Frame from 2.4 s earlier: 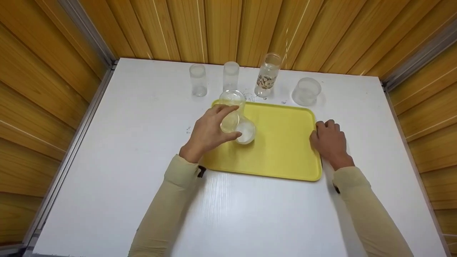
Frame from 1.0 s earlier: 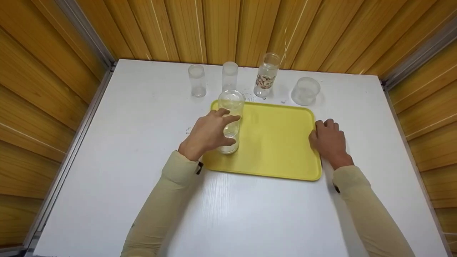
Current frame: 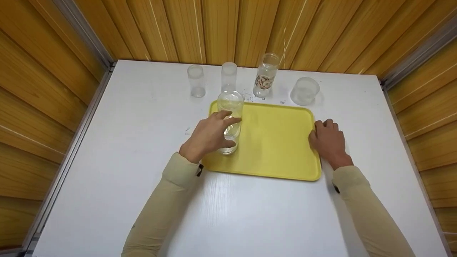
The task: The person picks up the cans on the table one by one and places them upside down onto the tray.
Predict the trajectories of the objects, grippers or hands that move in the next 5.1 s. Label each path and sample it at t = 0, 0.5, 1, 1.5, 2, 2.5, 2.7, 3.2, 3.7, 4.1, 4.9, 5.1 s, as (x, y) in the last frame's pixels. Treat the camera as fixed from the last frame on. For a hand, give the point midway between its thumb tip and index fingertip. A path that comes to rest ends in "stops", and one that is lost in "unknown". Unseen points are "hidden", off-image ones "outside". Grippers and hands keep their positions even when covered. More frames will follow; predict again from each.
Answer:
slim clear plastic jar: (196, 81) (196, 81) (196, 81) (196, 81) (198, 81) (198, 80) (198, 80) (198, 81) (197, 80) (198, 79) (201, 70) (204, 71)
left hand: (241, 134) (242, 127) (235, 102) (221, 86) (211, 77) (205, 75) (204, 75) (201, 76) (201, 76) (200, 74) (198, 62) (199, 63)

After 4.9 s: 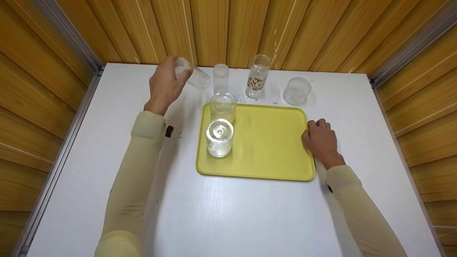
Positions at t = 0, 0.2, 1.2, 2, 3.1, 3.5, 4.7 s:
slim clear plastic jar: (192, 74) (195, 74) (212, 83) (225, 91) (240, 101) (244, 103) (251, 109)
left hand: (189, 65) (190, 66) (202, 77) (212, 84) (225, 94) (229, 97) (235, 102)
right hand: (312, 131) (312, 131) (312, 130) (304, 119) (280, 109) (277, 107) (273, 108)

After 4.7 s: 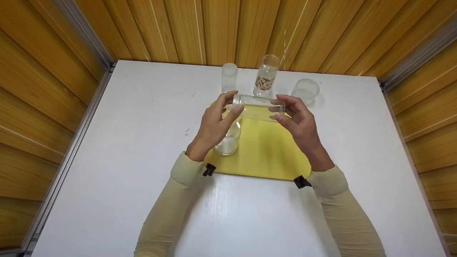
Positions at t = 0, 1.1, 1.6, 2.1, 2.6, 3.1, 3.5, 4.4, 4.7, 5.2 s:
slim clear plastic jar: (259, 108) (269, 105) (281, 104) (283, 106) (290, 108) (293, 111) (294, 113) stops
left hand: (243, 101) (218, 96) (213, 105) (213, 108) (214, 113) (210, 118) stops
right hand: (281, 108) (290, 103) (292, 103) (290, 105) (294, 106) stops

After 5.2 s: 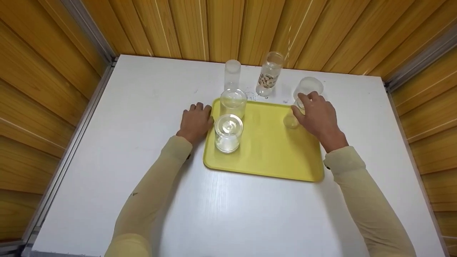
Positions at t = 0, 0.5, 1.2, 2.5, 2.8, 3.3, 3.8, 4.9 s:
short wide clear plastic jar: (308, 91) (308, 91) (308, 91) (308, 91) (308, 91) (308, 91) (309, 90) (325, 80)
right hand: (300, 104) (302, 104) (303, 100) (320, 81) (314, 81) (308, 85) (310, 84) (324, 75)

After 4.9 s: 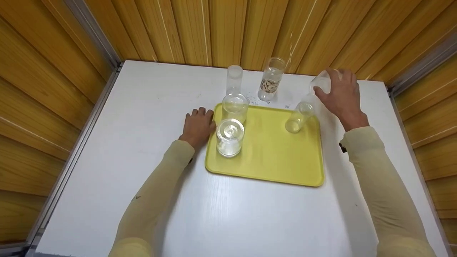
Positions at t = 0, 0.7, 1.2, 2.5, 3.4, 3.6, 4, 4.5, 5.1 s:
short wide clear plastic jar: (326, 85) (326, 82) (318, 88) (296, 107) (277, 118) (276, 118) (273, 119) (259, 115) (251, 114)
left hand: (216, 120) (216, 120) (216, 119) (221, 101) (268, 112) (271, 115) (270, 118) (262, 114) (257, 113)
right hand: (325, 80) (324, 78) (323, 82) (313, 99) (295, 109) (293, 110) (291, 111) (298, 114) (315, 128)

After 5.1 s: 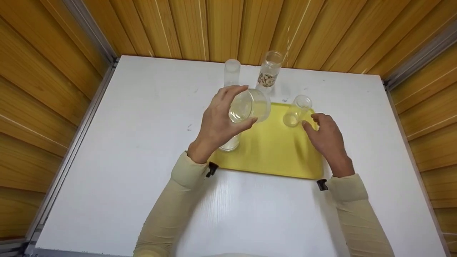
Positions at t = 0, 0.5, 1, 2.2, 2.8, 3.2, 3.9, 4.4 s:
short wide clear plastic jar: (249, 107) (258, 113) (264, 120) (268, 129) (269, 135) (269, 140) (267, 144) (265, 146)
left hand: (255, 106) (267, 114) (274, 121) (282, 131) (283, 139) (283, 145) (281, 148) (279, 150)
right hand: (312, 121) (321, 129) (322, 131) stops

